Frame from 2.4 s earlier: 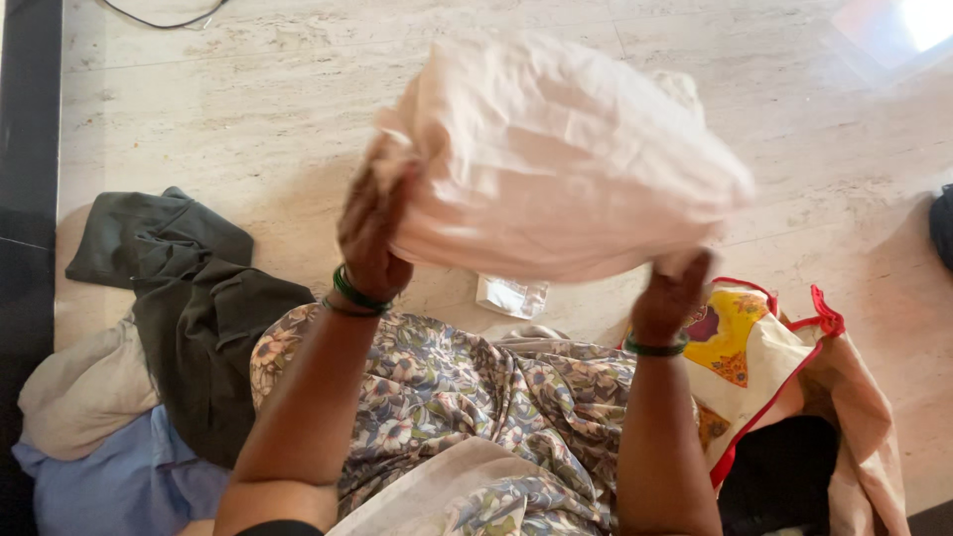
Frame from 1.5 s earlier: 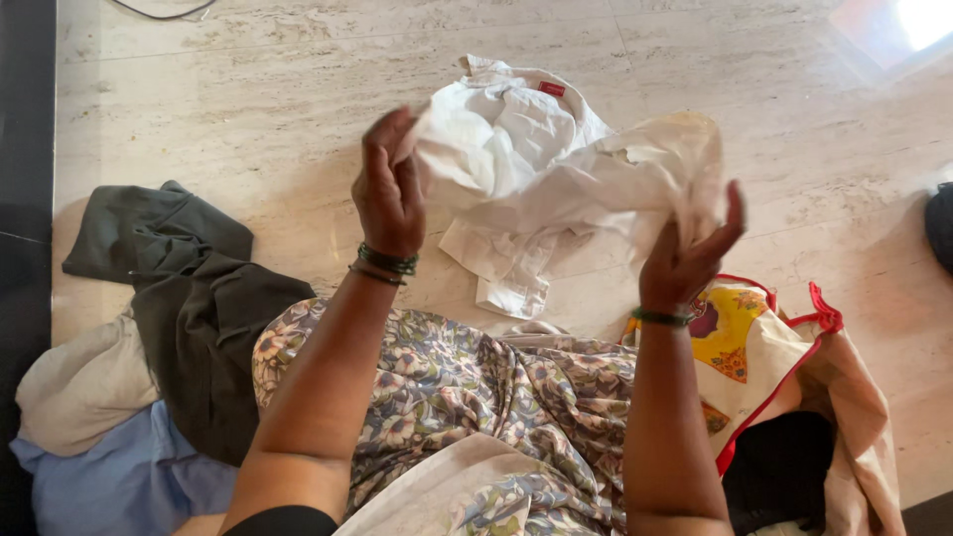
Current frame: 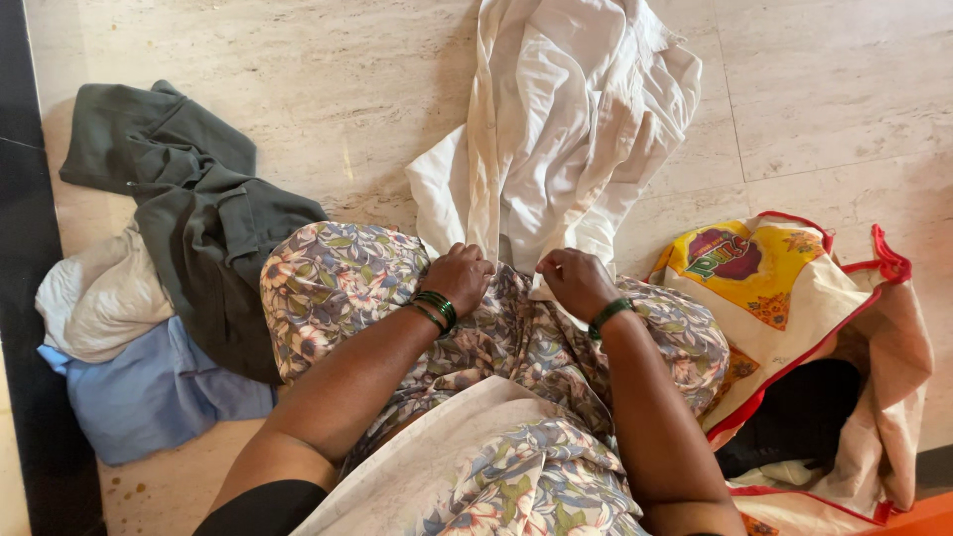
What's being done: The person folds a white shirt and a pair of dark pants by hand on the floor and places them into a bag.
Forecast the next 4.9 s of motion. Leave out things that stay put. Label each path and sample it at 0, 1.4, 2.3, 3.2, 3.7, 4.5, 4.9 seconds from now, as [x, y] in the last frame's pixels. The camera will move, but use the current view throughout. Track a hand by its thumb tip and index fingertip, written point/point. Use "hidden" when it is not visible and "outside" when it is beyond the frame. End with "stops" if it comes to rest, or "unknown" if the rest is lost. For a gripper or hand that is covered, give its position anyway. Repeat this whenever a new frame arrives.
left hand: [486, 278]/[490, 277] [483, 268]/[478, 266] [508, 277]/[505, 272] [505, 273]/[501, 268] stops
right hand: [539, 269]/[543, 276] [508, 275]/[515, 275] [517, 271]/[522, 266] [517, 270]/[512, 274] [512, 275]/[512, 275] [505, 282]/[511, 277] [514, 272]/[513, 273]

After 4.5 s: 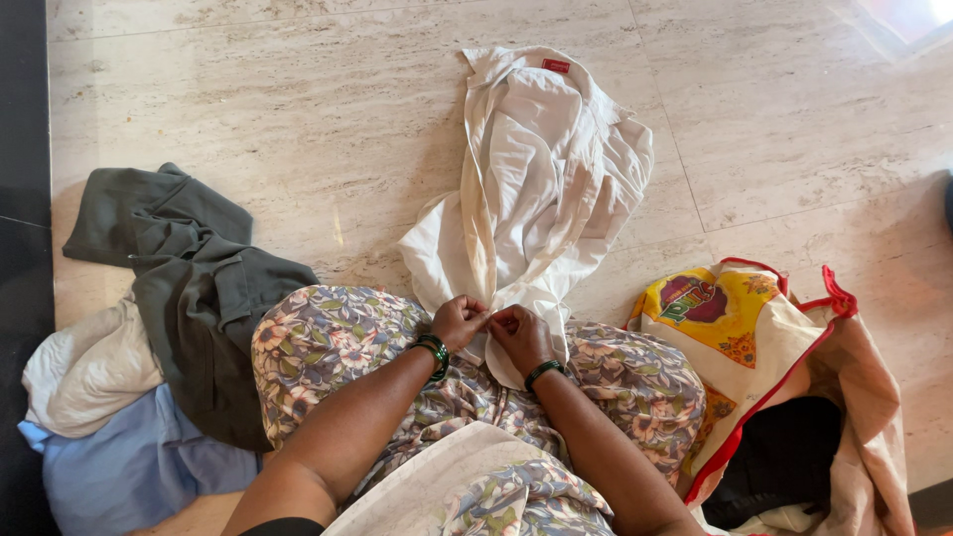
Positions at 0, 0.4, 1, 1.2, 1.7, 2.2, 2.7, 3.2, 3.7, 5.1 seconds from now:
left hand: [487, 314]/[482, 311] [490, 313]/[485, 306] [500, 322]/[489, 317] [503, 330]/[493, 322] [488, 307]/[475, 305] [484, 295]/[475, 295] [480, 291]/[473, 289] [479, 297]/[463, 263] [477, 309]/[485, 273] [484, 296]/[485, 292]
right hand: [491, 324]/[496, 319] [499, 314]/[499, 316] [507, 298]/[509, 311] [500, 305]/[513, 313] [487, 332]/[511, 300] [491, 320]/[517, 291] [491, 319]/[501, 295] [515, 293]/[512, 292] [504, 311]/[511, 281] [491, 304]/[493, 306]

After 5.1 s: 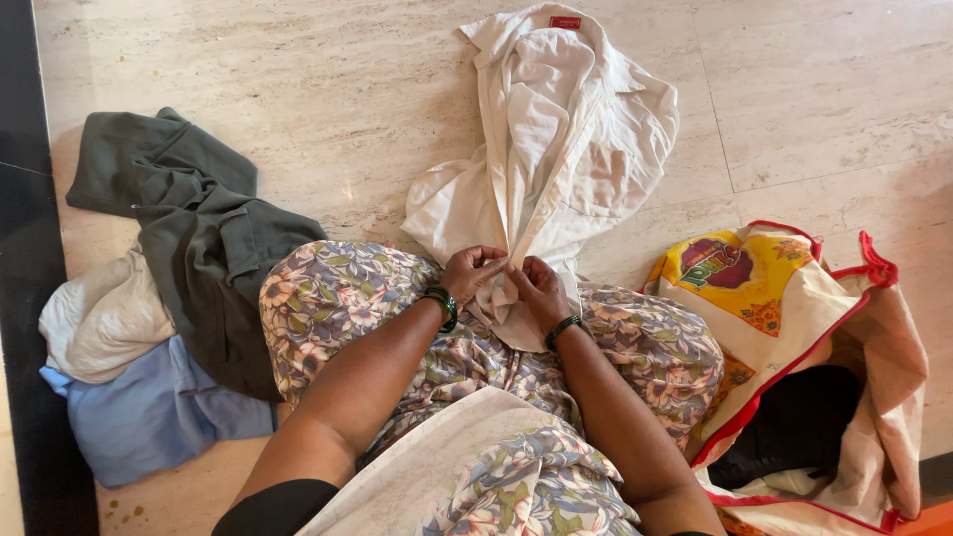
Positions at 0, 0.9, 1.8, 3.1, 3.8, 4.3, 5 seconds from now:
white button-up shirt: [545, 173] [547, 172] [547, 174] [548, 179] [543, 190] [539, 200] [538, 202]
left hand: [504, 261]/[504, 258] [508, 263]/[509, 258] [506, 266]/[504, 262] [507, 272]/[505, 262] [513, 285]/[514, 287] [507, 268]/[504, 265] [509, 266]/[509, 257]
right hand: [511, 270]/[512, 272] [517, 269]/[523, 265] [520, 272]/[515, 269] [519, 273]/[519, 277] [523, 272]/[538, 255] [514, 283]/[518, 260] [520, 272]/[523, 262]

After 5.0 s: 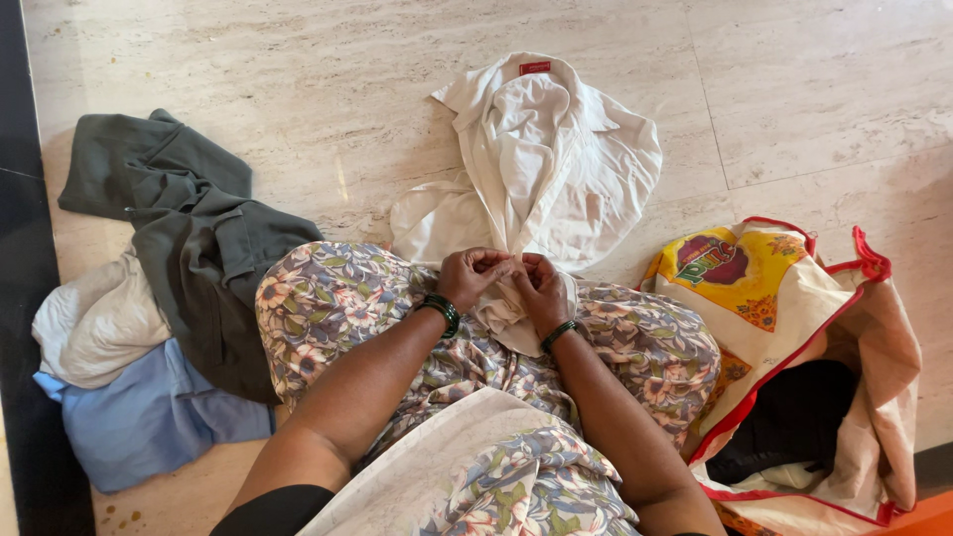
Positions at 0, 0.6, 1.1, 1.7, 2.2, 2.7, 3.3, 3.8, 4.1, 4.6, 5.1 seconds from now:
white button-up shirt: [533, 201] [534, 200] [533, 202] [533, 204] [533, 205] [532, 205] [532, 206] [533, 208] [531, 215] [524, 220] [524, 220]
left hand: [505, 266]/[505, 257] [503, 260]/[504, 254] [500, 262]/[502, 256] [500, 268]/[502, 264] [501, 265]/[501, 267] [504, 263]/[505, 251] [500, 262]/[492, 248] [511, 276]/[497, 259] [515, 289]/[503, 273] [493, 254]/[484, 257] [501, 261]/[490, 260]
right hand: [516, 272]/[519, 261] [515, 277]/[516, 262] [526, 261]/[514, 266] [509, 274]/[512, 269] [504, 278]/[512, 274] [520, 267]/[517, 270] [515, 269]/[514, 269] [526, 254]/[533, 253] [514, 269]/[536, 251] [503, 283]/[522, 254] [526, 255]/[523, 256]

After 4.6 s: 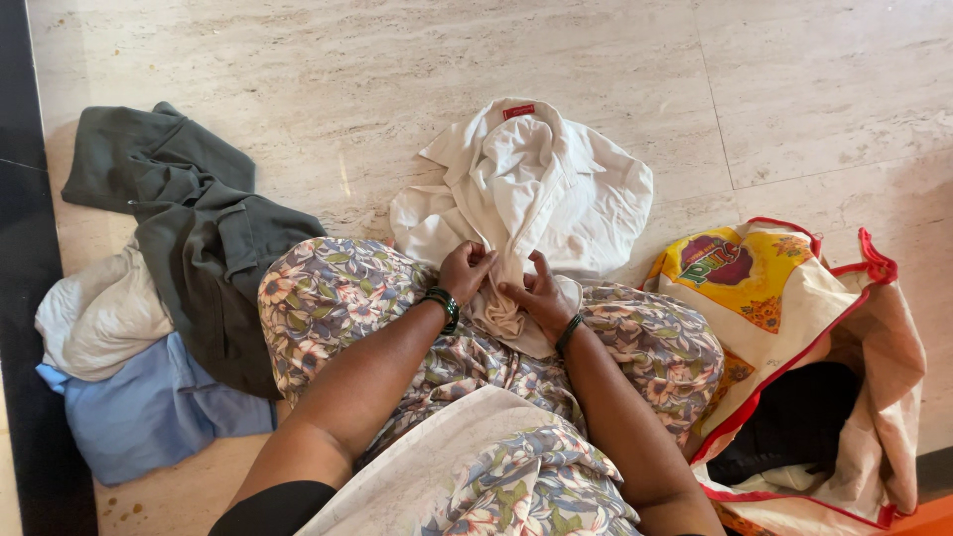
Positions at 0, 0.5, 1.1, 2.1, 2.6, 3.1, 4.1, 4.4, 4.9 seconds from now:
left hand: [496, 254]/[487, 257] [505, 261]/[493, 260] [504, 261]/[501, 251] [503, 263]/[500, 256] [500, 262]/[501, 256] [503, 264]/[506, 258] [503, 261]/[502, 256] [504, 264]/[502, 257] [507, 279]/[501, 276]
right hand: [506, 283]/[525, 254] [529, 255]/[526, 256] [519, 263]/[536, 254] [510, 273]/[520, 260] [523, 264]/[516, 260] [513, 268]/[515, 263] [513, 266]/[512, 266] [517, 261]/[516, 262] [516, 271]/[532, 255]

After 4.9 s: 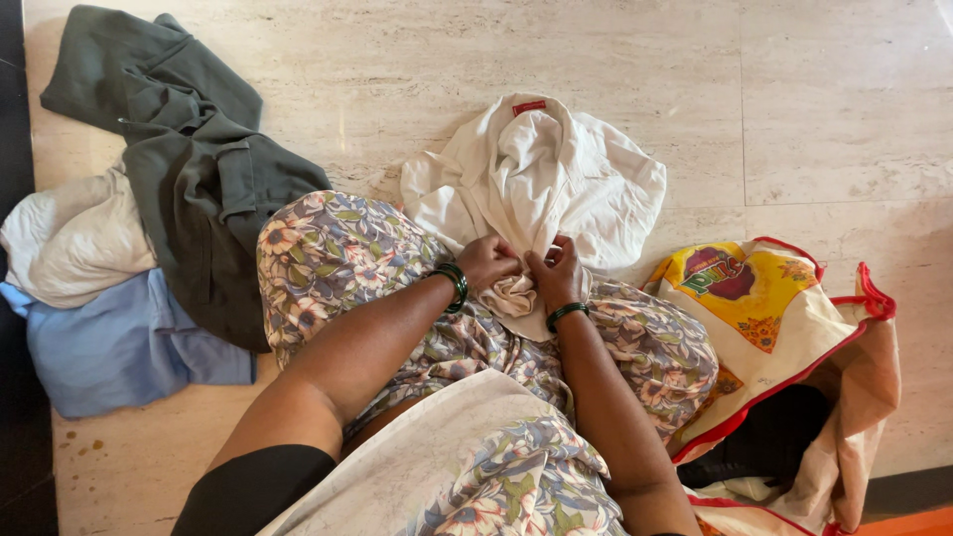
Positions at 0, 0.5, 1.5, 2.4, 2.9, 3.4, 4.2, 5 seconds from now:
left hand: [516, 260]/[509, 256] [499, 230]/[486, 214] [511, 219]/[513, 219] [515, 232]/[513, 230] [513, 236]/[509, 237] [513, 243]/[509, 247] [515, 241]/[508, 241] [497, 225]/[496, 219]
right hand: [527, 253]/[545, 240] [520, 258]/[539, 229] [519, 249]/[529, 228] [522, 245]/[533, 233] [529, 249]/[527, 238] [519, 252]/[524, 242] [528, 244]/[525, 242] [571, 221]/[573, 221]

